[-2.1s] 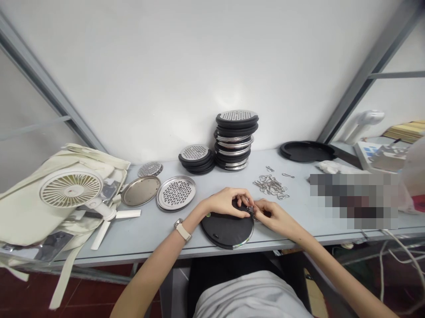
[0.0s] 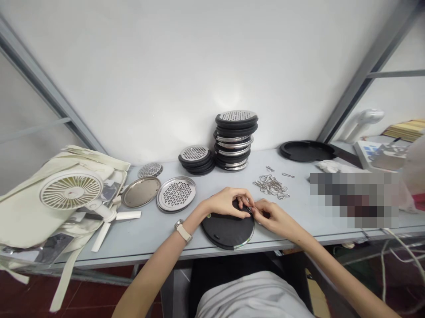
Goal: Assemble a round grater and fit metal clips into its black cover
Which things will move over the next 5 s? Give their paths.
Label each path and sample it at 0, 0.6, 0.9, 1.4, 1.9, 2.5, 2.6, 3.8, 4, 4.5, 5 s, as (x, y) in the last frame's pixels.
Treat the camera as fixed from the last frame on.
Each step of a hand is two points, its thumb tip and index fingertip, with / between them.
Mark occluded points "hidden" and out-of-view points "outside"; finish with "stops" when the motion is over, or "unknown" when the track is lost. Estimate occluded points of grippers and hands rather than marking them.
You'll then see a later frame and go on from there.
small metal clip: (252, 209) (251, 210) (251, 209) (247, 201) (248, 202) (249, 204) (249, 204) (246, 202) (247, 203) stops
left hand: (249, 218)/(254, 206) (249, 217)/(254, 206) (248, 217)/(255, 206) (247, 214)/(251, 202) (247, 213)/(252, 200) (248, 212)/(252, 201) (248, 212)/(252, 201) (248, 213)/(251, 196) (248, 213)/(251, 199) (247, 213)/(252, 202) (247, 213)/(252, 202)
right hand: (251, 211)/(260, 221) (252, 212)/(261, 220) (252, 213)/(264, 220) (250, 205)/(256, 216) (250, 208)/(255, 217) (251, 210)/(258, 218) (251, 210)/(258, 218) (248, 205)/(248, 213) (249, 206)/(250, 215) (252, 209)/(258, 219) (253, 211)/(259, 219)

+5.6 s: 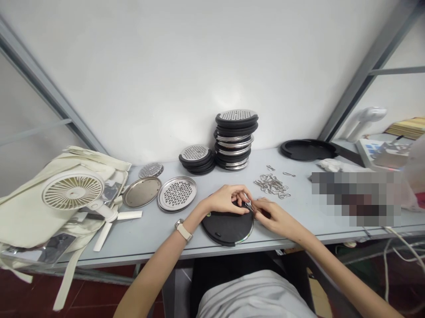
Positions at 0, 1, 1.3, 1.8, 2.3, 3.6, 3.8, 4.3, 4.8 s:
right hand: (253, 211)/(263, 219) (251, 207)/(253, 218) (251, 208)/(253, 218) (251, 208)/(255, 219) (251, 209)/(254, 219) (249, 206)/(253, 219) (252, 209)/(258, 220) (254, 212)/(265, 221) (254, 213)/(265, 220)

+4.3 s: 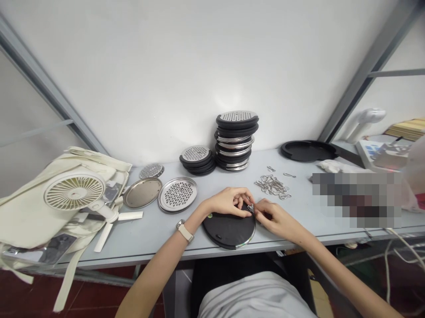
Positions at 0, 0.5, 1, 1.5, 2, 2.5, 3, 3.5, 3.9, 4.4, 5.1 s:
right hand: (255, 212)/(266, 221) (255, 213)/(266, 221) (257, 215)/(268, 221) (254, 211)/(263, 222) (255, 211)/(266, 221) (254, 207)/(257, 218) (253, 209)/(261, 221) stops

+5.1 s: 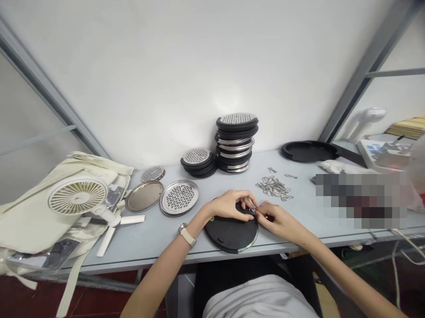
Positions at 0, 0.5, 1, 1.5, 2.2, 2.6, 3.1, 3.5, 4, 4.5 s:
small metal clip: (253, 212) (254, 212) (254, 212) (253, 209) (251, 207) (251, 209) (252, 209) (252, 207) (249, 204) (252, 208)
right hand: (255, 214)/(263, 225) (256, 213)/(263, 224) (257, 216)/(266, 225) (255, 212)/(258, 222) (254, 209)/(256, 220) (254, 209)/(258, 222) (255, 212)/(260, 225) (255, 209)/(259, 223) (253, 205)/(256, 219) (254, 209)/(260, 224)

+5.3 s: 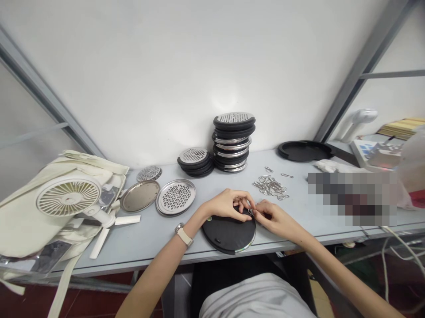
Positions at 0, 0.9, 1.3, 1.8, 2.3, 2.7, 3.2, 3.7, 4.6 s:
small metal clip: (252, 212) (250, 209) (252, 210) (251, 206) (250, 208) (250, 203) (251, 207) stops
left hand: (249, 221)/(255, 210) (251, 220)/(254, 205) (252, 221)/(254, 207) (251, 208)/(253, 203) (253, 205)/(252, 203) (251, 204)/(251, 202) (251, 209)/(250, 207) (250, 219)/(253, 208) (250, 220)/(255, 207)
right hand: (252, 211)/(263, 223) (249, 208)/(254, 219) (252, 210)/(258, 221) (251, 208)/(259, 216) (252, 208)/(257, 216) (253, 212)/(255, 216) (250, 210)/(255, 220) (253, 212)/(260, 223) (253, 212)/(263, 223)

